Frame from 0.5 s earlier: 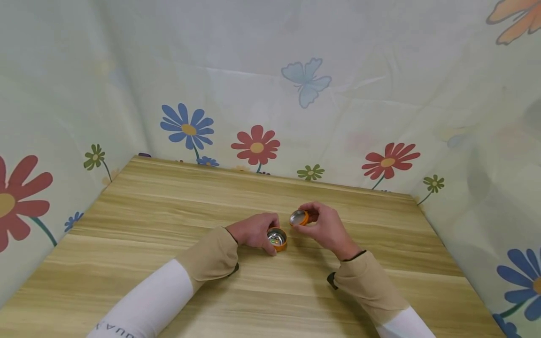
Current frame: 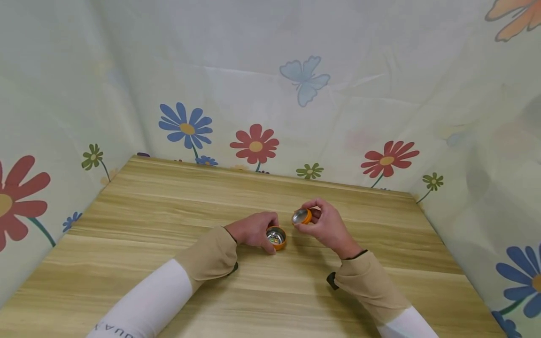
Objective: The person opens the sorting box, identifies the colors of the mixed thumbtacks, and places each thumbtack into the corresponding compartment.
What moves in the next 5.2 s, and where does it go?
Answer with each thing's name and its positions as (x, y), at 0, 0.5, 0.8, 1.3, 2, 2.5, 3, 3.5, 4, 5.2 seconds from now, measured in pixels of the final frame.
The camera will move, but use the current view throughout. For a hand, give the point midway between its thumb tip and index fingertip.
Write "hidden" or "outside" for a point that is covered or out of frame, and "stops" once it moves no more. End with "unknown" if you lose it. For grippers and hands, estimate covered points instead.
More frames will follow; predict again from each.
small round orange tin lid: (302, 217) (302, 213) (297, 215) (291, 217) (285, 224) (283, 224) (283, 223) (281, 224) (280, 228) (278, 231)
right hand: (303, 216) (301, 213) (297, 214) (290, 217) (283, 224) (280, 224) (281, 225) (281, 225) (279, 228) (277, 234)

